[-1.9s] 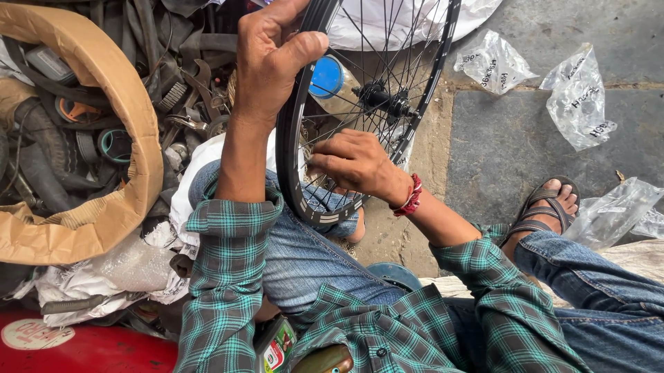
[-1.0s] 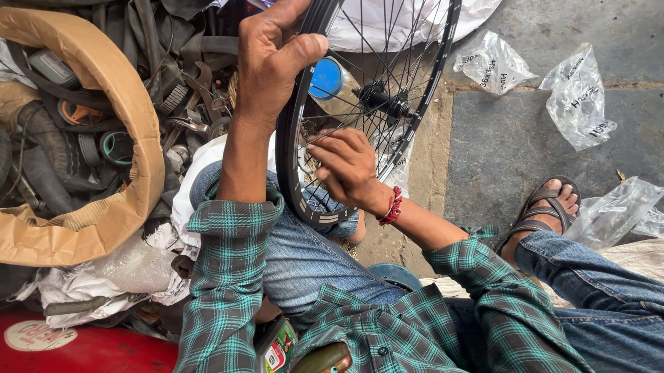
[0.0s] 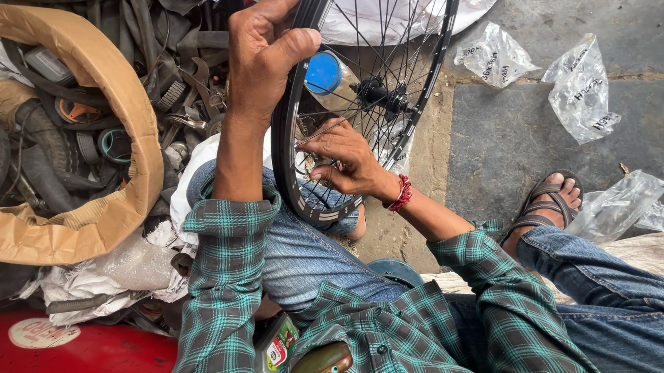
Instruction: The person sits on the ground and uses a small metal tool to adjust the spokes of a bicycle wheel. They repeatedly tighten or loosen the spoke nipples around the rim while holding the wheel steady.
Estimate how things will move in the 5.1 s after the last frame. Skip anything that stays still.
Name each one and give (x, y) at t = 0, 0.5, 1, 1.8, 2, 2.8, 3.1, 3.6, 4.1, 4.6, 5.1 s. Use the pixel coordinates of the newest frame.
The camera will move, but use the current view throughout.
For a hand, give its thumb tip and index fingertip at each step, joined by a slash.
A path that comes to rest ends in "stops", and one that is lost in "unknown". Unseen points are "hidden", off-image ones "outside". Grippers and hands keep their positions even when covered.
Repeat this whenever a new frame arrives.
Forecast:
black spoked bicycle wheel: (368, 88) (370, 89) (373, 88) (380, 98) (405, 100) (393, 91) (389, 89) (390, 85) (391, 86) (397, 86) (382, 88)
small round metal spoke wrench: (305, 161) (300, 159) (303, 161) (352, 116) (389, 75) (354, 89) (351, 89) (345, 85) (345, 88) (350, 80) (328, 104)
left hand: (313, 39)/outside (307, 40)/outside (319, 32)/outside (372, 78)/outside (382, 105)/(380, 5) (356, 58)/outside (351, 57)/outside (352, 56)/outside (353, 59)/outside (357, 52)/outside (336, 46)/outside
right hand: (309, 180)/(301, 148) (305, 174)/(296, 146) (304, 155)/(319, 162) (346, 107)/(356, 111) (377, 67)/(384, 68) (355, 80)/(345, 67) (369, 79)/(347, 74) (356, 93)/(343, 66) (348, 100)/(335, 77) (342, 80)/(364, 92) (335, 107)/(341, 86)

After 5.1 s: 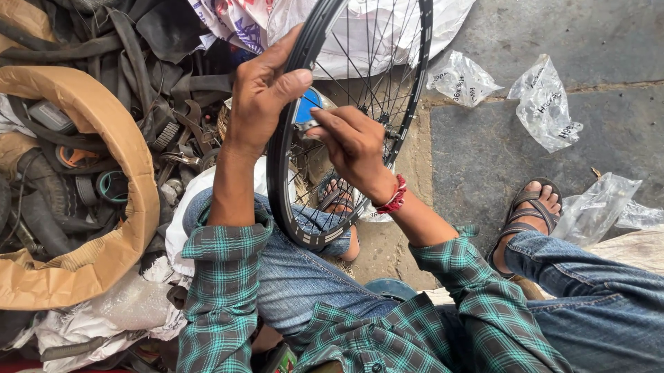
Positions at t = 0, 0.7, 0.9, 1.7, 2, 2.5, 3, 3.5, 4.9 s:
small round metal spoke wrench: (307, 127) (298, 128) (300, 127) (301, 125) (299, 125) (298, 130) (296, 133) (291, 133) (296, 123)
left hand: (308, 77)/(307, 26) (304, 73)/(302, 23) (305, 73)/(304, 25) (302, 75)/(301, 27) (302, 75)/(302, 27) (304, 78)/(302, 29) (303, 78)/(303, 27) (293, 75)/(298, 26) (292, 59)/(296, 68)
right hand: (313, 130)/(317, 111) (306, 133)/(297, 114) (311, 126)/(299, 118) (316, 118)/(291, 121) (314, 119)/(290, 122) (307, 125)/(291, 117) (303, 135)/(294, 124) (296, 140)/(291, 126) (287, 128)/(304, 110)

